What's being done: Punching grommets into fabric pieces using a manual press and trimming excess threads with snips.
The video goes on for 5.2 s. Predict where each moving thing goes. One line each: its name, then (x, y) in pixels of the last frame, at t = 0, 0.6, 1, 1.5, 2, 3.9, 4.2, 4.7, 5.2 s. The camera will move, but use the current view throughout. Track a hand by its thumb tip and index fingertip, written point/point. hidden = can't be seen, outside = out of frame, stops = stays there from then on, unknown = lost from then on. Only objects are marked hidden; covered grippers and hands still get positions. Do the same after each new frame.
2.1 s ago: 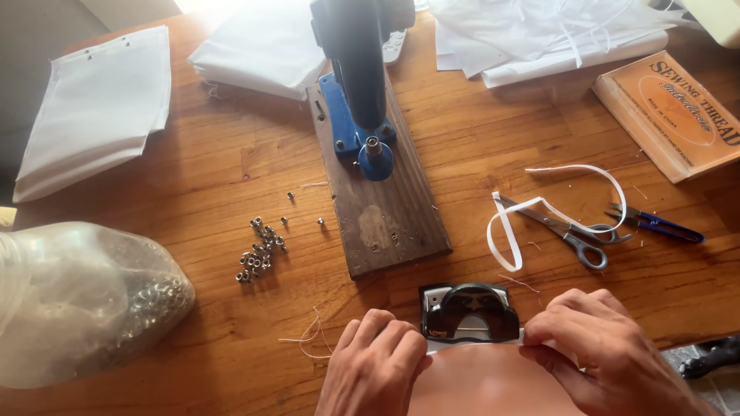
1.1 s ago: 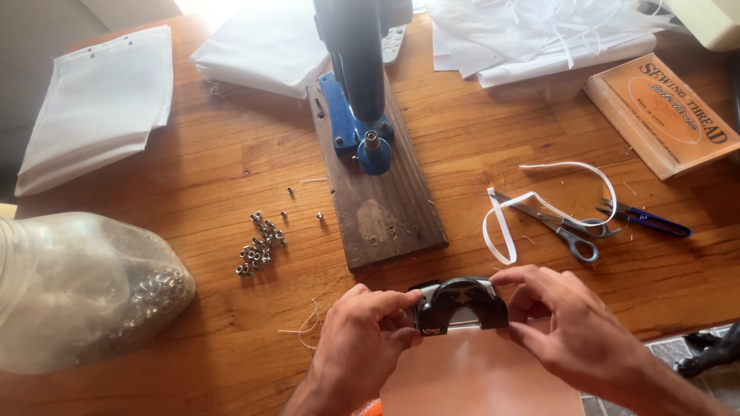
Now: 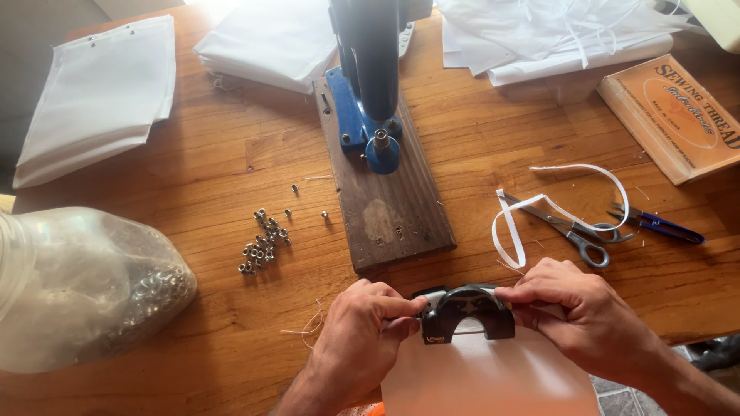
black two-hole punch: (465, 313) (465, 312) (466, 310) (465, 311) (463, 306) (555, 394) stops
white fabric pouch: (486, 374) (485, 377) (485, 371) (486, 367) (470, 370) outside outside outside (499, 400)
left hand: (418, 324)/(426, 308) (416, 321)/(426, 305) (418, 320)/(424, 303) (417, 321)/(424, 305) (417, 328)/(418, 287) outside (573, 413)/(597, 367) outside (438, 338)/(434, 345)
right hand: (514, 311)/(494, 295) (516, 309)/(496, 295) (516, 305)/(470, 294) (512, 311)/(463, 283) (493, 330)/(482, 275) outside (669, 322)/(686, 308) outside (494, 300)/(493, 240)

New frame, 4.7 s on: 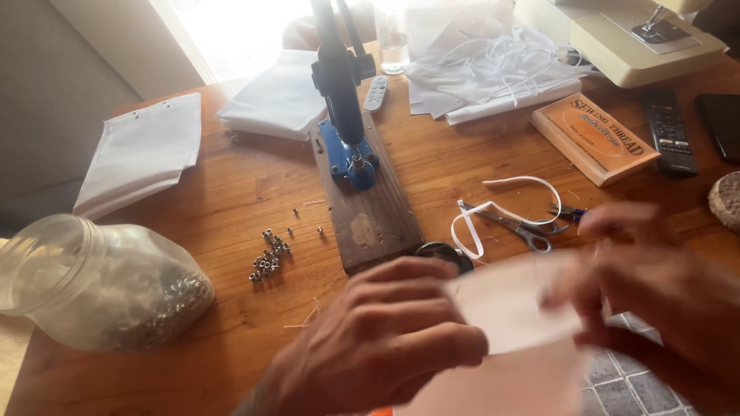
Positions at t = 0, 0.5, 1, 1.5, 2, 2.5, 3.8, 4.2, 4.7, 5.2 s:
black two-hole punch: (444, 257) (444, 257) (415, 255) (425, 270) (434, 287) (433, 281) (427, 286) (428, 283) stops
white fabric pouch: (515, 341) (461, 350) (454, 341) (447, 341) (453, 354) (458, 345) (454, 341) (449, 343) (444, 337) (441, 334)
white ribbon strip: (493, 203) (493, 203) (471, 223) (466, 232) (452, 228) stops
left hand: (459, 339)/(473, 352) (411, 307)/(407, 312) (412, 314)/(404, 313) (404, 313)/(406, 274) (416, 343)/(407, 342) (407, 327)/(396, 329) (407, 328)/(398, 326) (401, 320)/(397, 316) (392, 303)/(392, 305) (392, 300)/(390, 304)
right hand: (578, 336)/(595, 325) (454, 275)/(453, 232) (451, 284)/(457, 286) (453, 303)/(447, 248) (464, 317)/(470, 280) (447, 293)/(459, 292) (468, 298)/(469, 282) (472, 290)/(459, 275) (463, 275)/(455, 275) (456, 272)/(452, 276)

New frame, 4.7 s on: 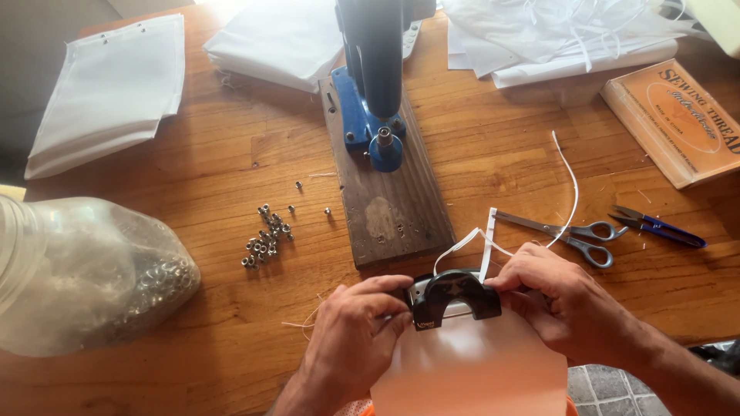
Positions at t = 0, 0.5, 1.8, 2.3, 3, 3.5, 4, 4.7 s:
black two-hole punch: (454, 298) (454, 299) (452, 293) (455, 295) (453, 295) (453, 296) (458, 284) (522, 246)
white fabric pouch: (472, 367) (469, 366) (466, 358) (471, 358) (469, 354) (471, 349) (466, 353) (481, 356)
left hand: (409, 316)/(410, 319) (410, 311)/(407, 316) (412, 308)/(407, 313) (411, 307)/(407, 313) (409, 308)/(406, 311) (406, 308)/(408, 307) (411, 308)/(405, 311) (404, 341)/(405, 327)
right hand: (501, 294)/(491, 295) (496, 294)/(490, 298) (501, 293)/(507, 295) (497, 290)/(503, 291) (503, 287)/(452, 278) (508, 287)/(441, 271) (479, 302)/(487, 279) (541, 267)/(566, 237)

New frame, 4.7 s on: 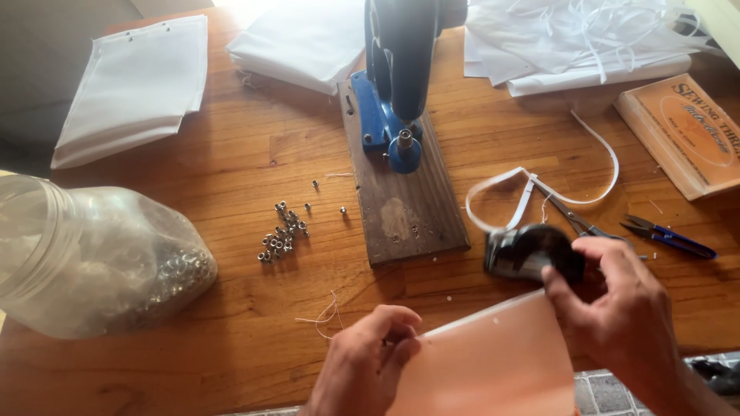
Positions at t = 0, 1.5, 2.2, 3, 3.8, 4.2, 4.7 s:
black two-hole punch: (532, 254) (555, 186) stops
white fabric pouch: (491, 361) (418, 314) (423, 304) (435, 289) (451, 270) (462, 268) (452, 241)
left hand: (415, 343)/(416, 330) (338, 212)/(338, 202) (397, 146)/(392, 137) (399, 147)/(391, 134) (401, 236)/(400, 231) (392, 242)/(394, 245) (399, 176)/(403, 184)
right hand: (551, 275)/(576, 247) (459, 248)/(462, 250) (465, 249)/(466, 248) (480, 236)/(481, 237) (505, 218)/(491, 204) (521, 226)/(497, 200) (444, 175)/(482, 187)

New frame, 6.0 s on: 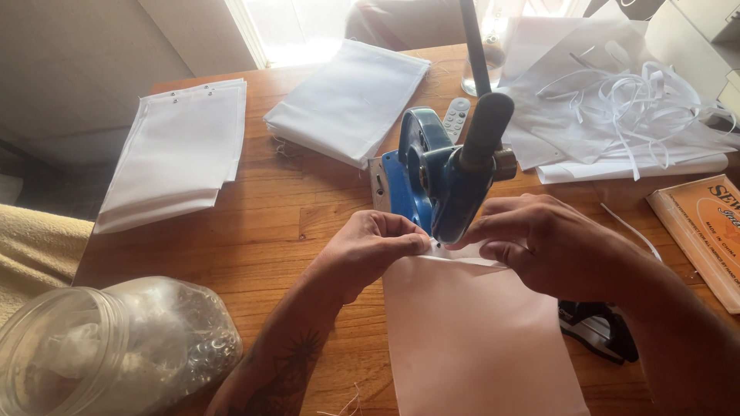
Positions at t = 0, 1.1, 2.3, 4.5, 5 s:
grommet press lever: (474, 44) (474, 44) (474, 44) (578, 197) (590, 210)
left hand: (431, 242)/(428, 252) (434, 242)/(442, 239) (421, 238)/(440, 239) (437, 259)/(428, 258) (435, 262)/(425, 267)
right hand: (484, 252)/(452, 253) (474, 246)/(456, 251) (479, 230)/(442, 250) (698, 340)/outside (690, 347)/(734, 302)

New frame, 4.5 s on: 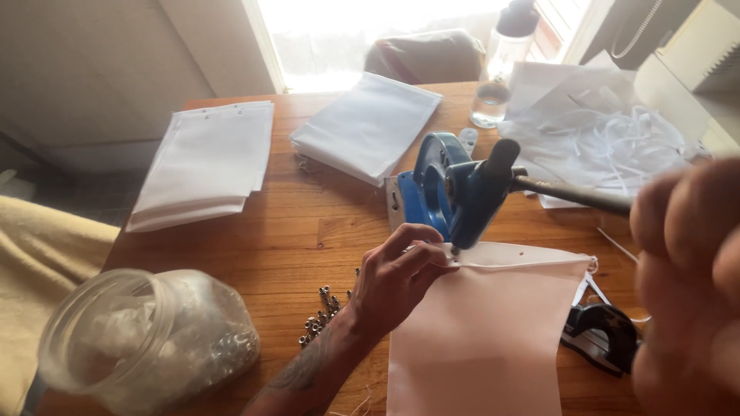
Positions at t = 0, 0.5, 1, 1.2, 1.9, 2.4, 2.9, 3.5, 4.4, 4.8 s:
white fabric pouch: (480, 333) (477, 331) (479, 340) (471, 357) (439, 415) (443, 410) (455, 402) (450, 395) (457, 355) (450, 348)
small metal grommet: hidden hidden (452, 259) (434, 292) (398, 397) (399, 382) (405, 371) (404, 362) hidden hidden
grommet press lever: (584, 198) (591, 222) (489, 73) (484, 76) stops
left hand: (453, 264)/(446, 262) (453, 264)/(445, 269) (450, 270)/(437, 273) (432, 304)/(419, 309) (350, 293)/(350, 286) (406, 263)/(407, 260) (458, 259)/(446, 255) (451, 263)/(444, 252) (439, 278)/(436, 248) (438, 259)/(443, 242)
right hand: (680, 309)/outside (679, 339)/(714, 302) (517, 66)/(533, 68) (523, 220)/(514, 218) (500, 389)/(486, 378) (496, 374)/(489, 369) (501, 366)/(496, 365) (497, 356)/(493, 354) (471, 260)/(462, 253) (466, 252)/(461, 248)

